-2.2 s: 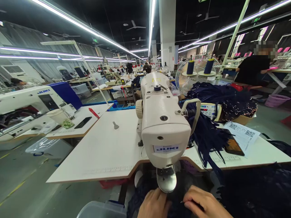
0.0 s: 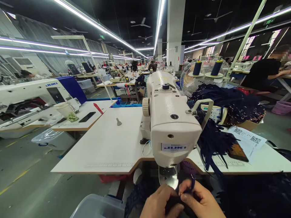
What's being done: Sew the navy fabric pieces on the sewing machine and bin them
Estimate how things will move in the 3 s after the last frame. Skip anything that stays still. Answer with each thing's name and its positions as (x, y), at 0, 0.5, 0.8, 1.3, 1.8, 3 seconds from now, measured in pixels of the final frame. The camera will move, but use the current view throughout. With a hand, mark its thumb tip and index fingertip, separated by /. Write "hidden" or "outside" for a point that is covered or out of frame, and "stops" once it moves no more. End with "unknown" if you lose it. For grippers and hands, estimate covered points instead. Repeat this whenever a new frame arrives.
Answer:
navy fabric piece with white label: (175, 204) (175, 189) (173, 187) (172, 187) (172, 187) (164, 187)
navy strap with metal slider: (192, 183) (180, 169) (178, 168) hidden hidden hidden
left hand: (177, 206)/(176, 201) (170, 192)/(176, 184) unknown
right hand: (179, 192)/(179, 194) (172, 173)/(171, 165) (175, 165)/(173, 165) (173, 160)/(167, 155) (172, 158)/(168, 153) (175, 162)/(172, 165)

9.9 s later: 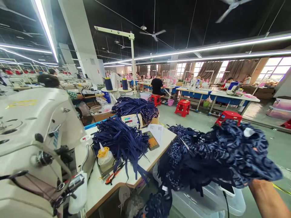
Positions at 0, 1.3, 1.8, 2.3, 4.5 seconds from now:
bundle of patterned navy fabric pieces: hidden (184, 156) (187, 163) (187, 160) outside

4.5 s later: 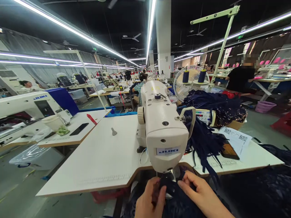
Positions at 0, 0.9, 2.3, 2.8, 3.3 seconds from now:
patterned navy fabric piece: (173, 200) (166, 198) (167, 198) stops
left hand: (162, 188)/(159, 180) (167, 194)/(169, 183) unknown
right hand: (178, 183)/(186, 190) (173, 174)/(165, 171) (171, 174)/(165, 167) (175, 176)/(170, 168) (173, 171)/(167, 173)

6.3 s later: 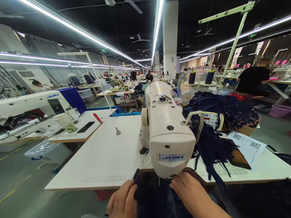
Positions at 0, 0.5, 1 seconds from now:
patterned navy fabric piece: (157, 199) (176, 200) (173, 200)
left hand: (132, 199)/(139, 188) (168, 202)/(173, 201) (166, 205)/(170, 195)
right hand: (174, 181)/(173, 185) (176, 175)/(176, 178) (176, 175)/(175, 175)

